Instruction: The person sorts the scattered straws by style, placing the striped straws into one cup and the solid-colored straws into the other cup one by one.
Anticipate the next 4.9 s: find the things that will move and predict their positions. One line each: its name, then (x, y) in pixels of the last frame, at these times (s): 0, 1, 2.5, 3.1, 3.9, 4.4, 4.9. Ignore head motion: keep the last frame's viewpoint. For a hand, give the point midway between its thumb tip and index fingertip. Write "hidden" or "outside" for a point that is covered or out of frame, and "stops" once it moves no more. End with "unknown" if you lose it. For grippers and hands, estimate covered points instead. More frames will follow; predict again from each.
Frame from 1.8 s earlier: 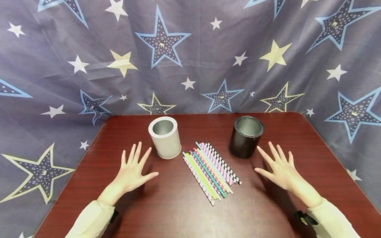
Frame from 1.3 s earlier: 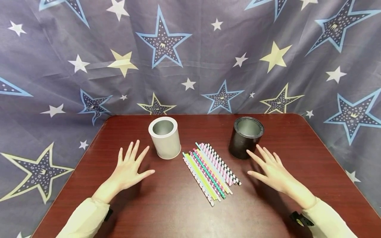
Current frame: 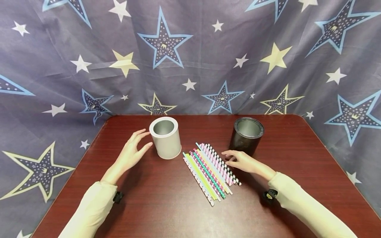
black and white striped straw: (223, 163) (223, 164) (223, 160) (217, 151) (205, 130) (198, 119) (187, 108)
left hand: (147, 138) (150, 134) stops
right hand: (220, 158) (217, 159) (215, 154) (210, 143) (201, 128) (193, 116) (182, 109)

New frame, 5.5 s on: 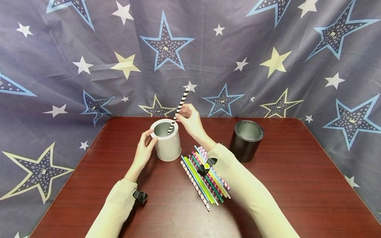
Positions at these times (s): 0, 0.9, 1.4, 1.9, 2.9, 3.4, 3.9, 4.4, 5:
black and white striped straw: (178, 111) (171, 130) stops
right hand: (174, 112) (186, 129) (194, 138) (201, 145) (208, 157) stops

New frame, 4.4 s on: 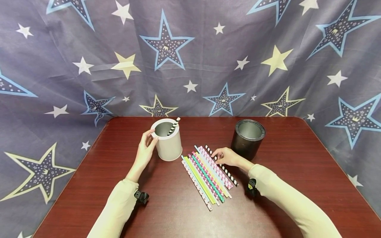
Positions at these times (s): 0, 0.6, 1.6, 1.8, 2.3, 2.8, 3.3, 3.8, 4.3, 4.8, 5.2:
black and white striped straw: (221, 165) (221, 164) (216, 157) (214, 156) (211, 151) (208, 146) (204, 136) (199, 126) (194, 117) (188, 117) (182, 116)
right hand: (210, 159) (210, 156) (208, 147) (207, 146) (206, 142) (204, 137) (200, 130) (199, 121) (194, 115) unknown

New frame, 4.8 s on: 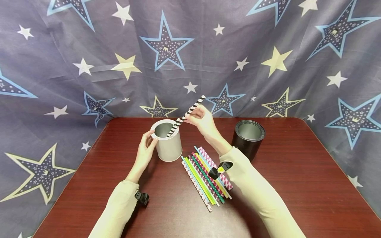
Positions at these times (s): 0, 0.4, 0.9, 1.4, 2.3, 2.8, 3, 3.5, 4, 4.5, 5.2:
black and white striped straw: (188, 117) (182, 117) (168, 133) stops

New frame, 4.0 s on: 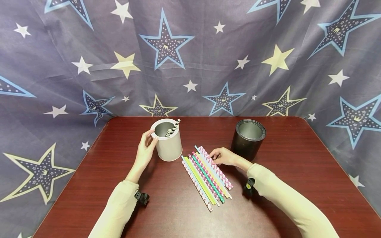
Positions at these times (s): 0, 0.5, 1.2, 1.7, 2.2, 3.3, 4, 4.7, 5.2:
pink and white striped straw: (216, 166) (218, 165) (218, 165) (217, 162) (215, 158) (205, 143) (200, 132) (191, 122) (188, 119)
right hand: (207, 160) (208, 160) (208, 159) (208, 155) (206, 149) (202, 135) (200, 127) (194, 119) (189, 118)

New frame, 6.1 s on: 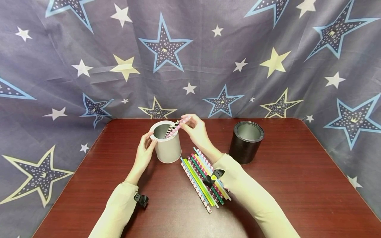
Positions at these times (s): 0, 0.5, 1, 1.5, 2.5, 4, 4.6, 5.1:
pink and white striped straw: (175, 130) (161, 135) stops
right hand: (177, 121) (187, 126) (196, 139) (199, 148) (203, 159) (204, 163) (205, 159) (204, 152)

